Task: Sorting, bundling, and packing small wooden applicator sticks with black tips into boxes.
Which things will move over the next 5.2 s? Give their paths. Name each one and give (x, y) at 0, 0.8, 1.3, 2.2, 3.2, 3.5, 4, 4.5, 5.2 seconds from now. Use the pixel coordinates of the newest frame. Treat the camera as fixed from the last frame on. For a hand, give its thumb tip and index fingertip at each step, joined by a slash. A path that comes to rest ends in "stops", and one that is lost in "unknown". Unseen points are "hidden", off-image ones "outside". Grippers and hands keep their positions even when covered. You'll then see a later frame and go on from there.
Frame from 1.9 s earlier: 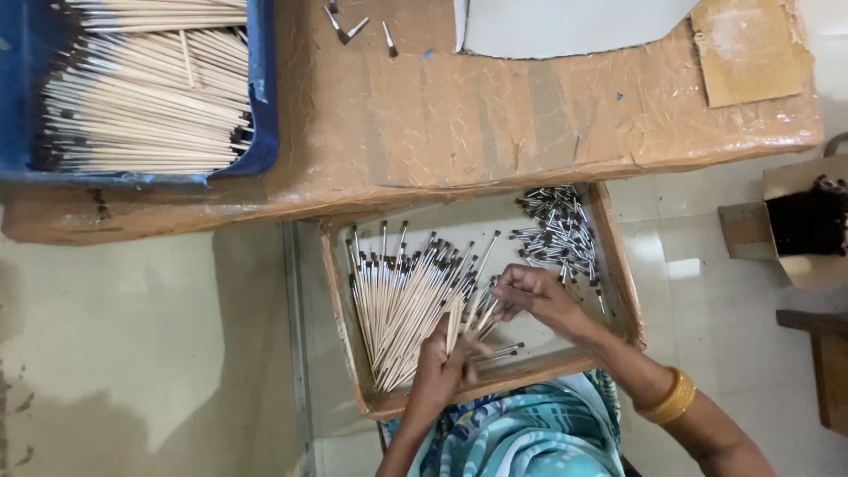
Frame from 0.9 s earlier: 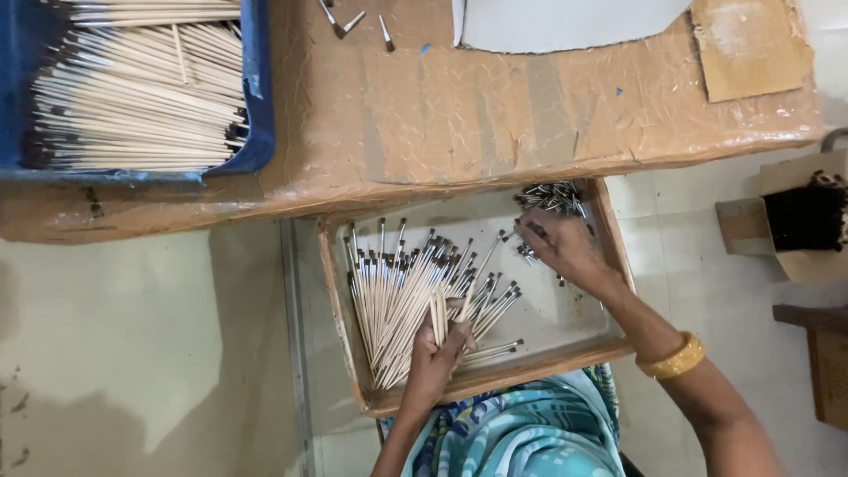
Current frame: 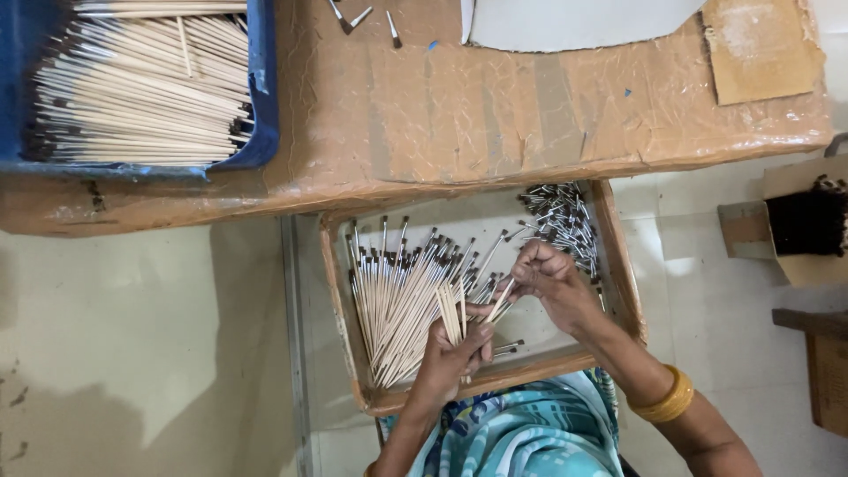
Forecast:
small bunch of wooden sticks: (453, 322) (429, 327) (418, 333) (444, 329) (474, 344) (460, 339) (438, 328) (459, 329) (462, 326)
black brush tip with metal ferrule: hidden hidden hidden (486, 272) (497, 298) hidden hidden hidden hidden
left hand: (489, 328)/(493, 310) (430, 340)/(421, 303) (415, 352)/(406, 312) (468, 330)/(469, 311) (467, 358)/(472, 323) (447, 353)/(452, 314) (444, 337)/(455, 327) (474, 337)/(483, 321) (477, 339)/(487, 324)
right hand: (518, 269)/(518, 274) (475, 310)/(473, 293) (503, 298)/(494, 283) (498, 266)/(497, 265) (498, 291)/(501, 297) (513, 268)/(518, 264) (526, 238)/(526, 233) (503, 278)/(500, 283) (499, 288)/(499, 292)

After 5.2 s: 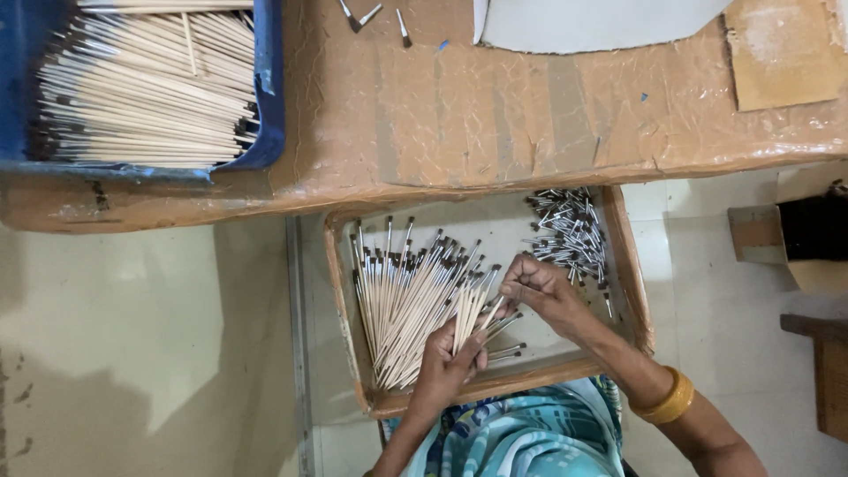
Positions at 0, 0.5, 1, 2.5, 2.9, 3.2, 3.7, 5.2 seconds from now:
small bunch of wooden sticks: (466, 325) (449, 317) (449, 316) (465, 313) (467, 321) (464, 327) (429, 320) (474, 334)
left hand: (482, 338)/(492, 323) (447, 329)/(451, 294) (460, 322)/(471, 314) (478, 321)/(485, 305) (486, 328)/(503, 321) (484, 334)/(494, 329) (423, 323)/(427, 303) (461, 351)/(464, 323)
right hand: (506, 288)/(506, 292) (506, 286)/(508, 267) unknown

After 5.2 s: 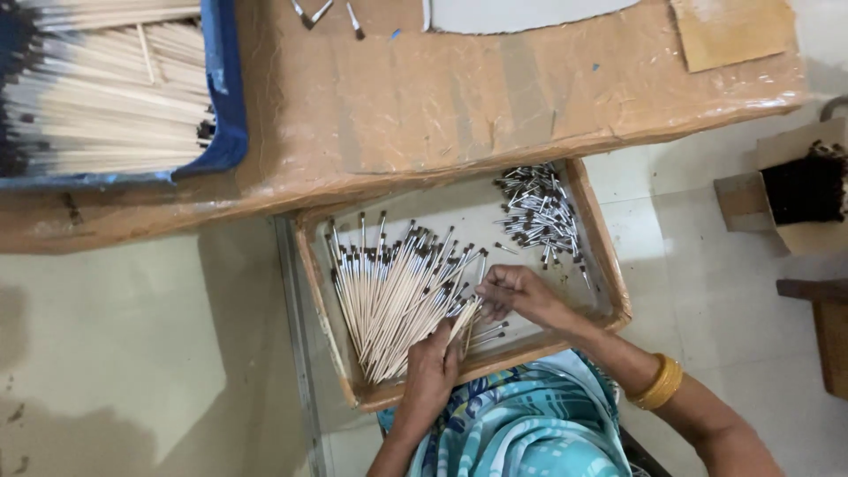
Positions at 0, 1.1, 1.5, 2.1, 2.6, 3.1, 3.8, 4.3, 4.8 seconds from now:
small bunch of wooden sticks: (462, 322) (451, 314) (449, 314) (414, 319) (472, 302) (472, 310) (425, 320) (471, 300) (474, 302)
black brush tip with metal ferrule: hidden hidden hidden hidden (495, 265) (492, 286) hidden hidden hidden
left hand: (452, 340)/(452, 313) (459, 320)/(471, 308) (463, 320)/(471, 310) (423, 331)/(431, 319) (472, 315)/(485, 293) (469, 317)/(475, 312) (433, 325)/(444, 312) (467, 308)/(479, 295) (467, 315)/(475, 308)
right hand: (482, 286)/(486, 294) (495, 269)/(494, 273) (490, 272)/(494, 276) (522, 226)/(516, 212) (505, 252)/(501, 256) (497, 268)/(498, 273) (512, 220)/(508, 206) (506, 244)/(497, 243) (504, 253)/(496, 257)

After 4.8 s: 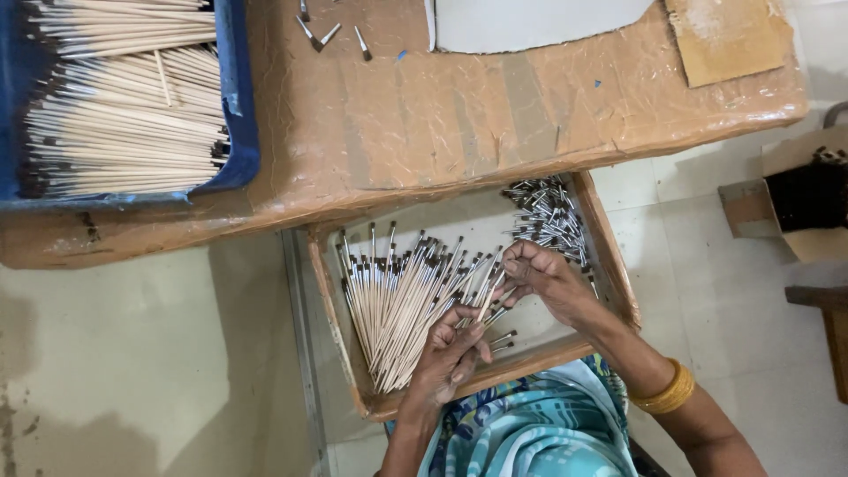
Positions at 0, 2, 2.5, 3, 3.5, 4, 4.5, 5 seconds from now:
left hand: (475, 325)/(483, 318) outside outside outside outside outside outside outside

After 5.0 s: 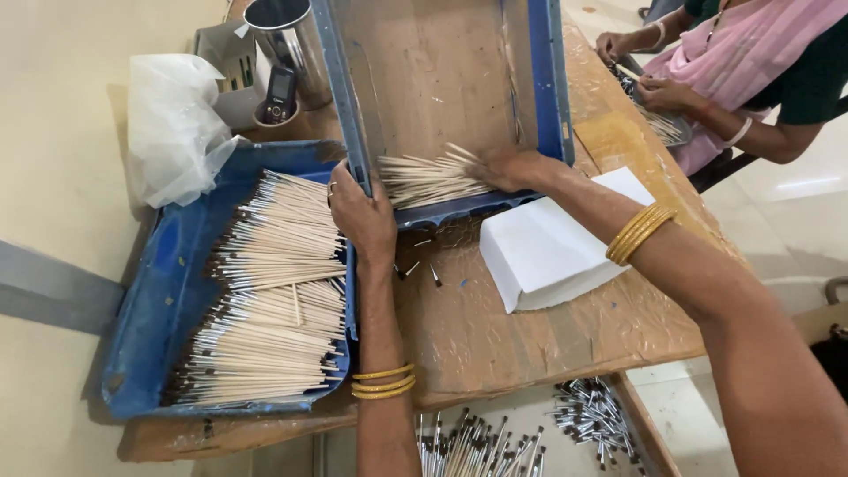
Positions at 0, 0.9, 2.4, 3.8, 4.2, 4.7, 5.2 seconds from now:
blue crate with brown bottom: (444, 95) (442, 106) (449, 102) (468, 122) (475, 117) (496, 176) (496, 176)
large bundle of plain wooden sticks: (435, 178) (435, 184) (431, 146) (620, 300) (626, 311) (603, 295) (539, 473)
left hand: (371, 173)/(350, 162) (369, 173)/(348, 163) (368, 171)/(347, 158) (380, 158)/(368, 152) (387, 135)/(365, 136) (412, 230)/(402, 217) outside/(572, 465)
right hand: (470, 168)/(487, 166) (455, 157)/(466, 154) (440, 137)/(430, 126) (590, 325)/(592, 303) (587, 320)/(589, 298) (572, 322)/(577, 294) outside

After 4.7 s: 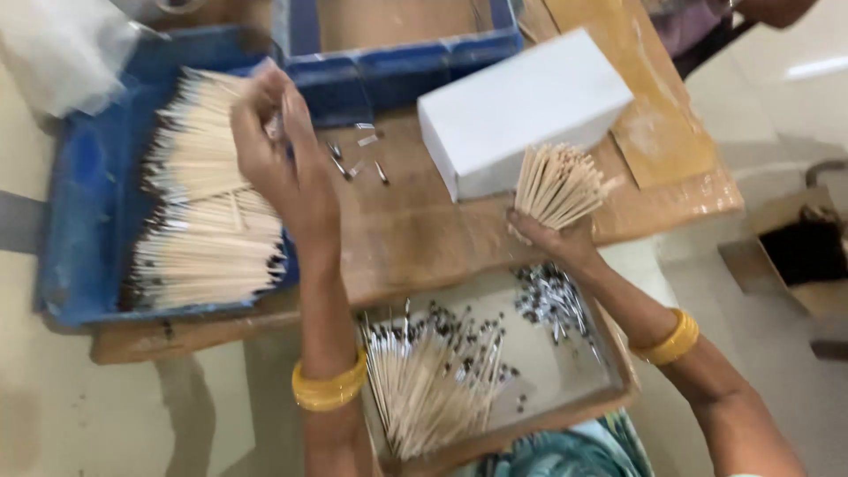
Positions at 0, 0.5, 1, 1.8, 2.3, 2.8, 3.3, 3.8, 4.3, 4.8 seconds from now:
large bundle of plain wooden sticks: (554, 192) (490, 367) (498, 378) (487, 367) (488, 368) (489, 373) (484, 375) stops
few plain wooden sticks: hidden hidden hidden hidden (518, 363) (521, 368) (531, 355) (533, 363) (546, 392) (541, 388)
left hand: (301, 103)/(289, 87) (512, 382)/(509, 353) (514, 379)/(506, 361) (507, 372)/(500, 355) (510, 372)/(499, 348) (510, 376)/(501, 354) (506, 378)/(494, 353) (507, 377)/(498, 353) (501, 374)/(493, 355) (499, 373)/(493, 358)
right hand: (514, 219)/(522, 189) (504, 404)/(486, 402) (543, 367)/(528, 364) (535, 404)/(506, 392) (535, 398)/(511, 389) (533, 398)/(509, 392) (528, 362)/(521, 358) (515, 356)/(509, 348) (522, 397)/(501, 378) (524, 393)/(501, 385)

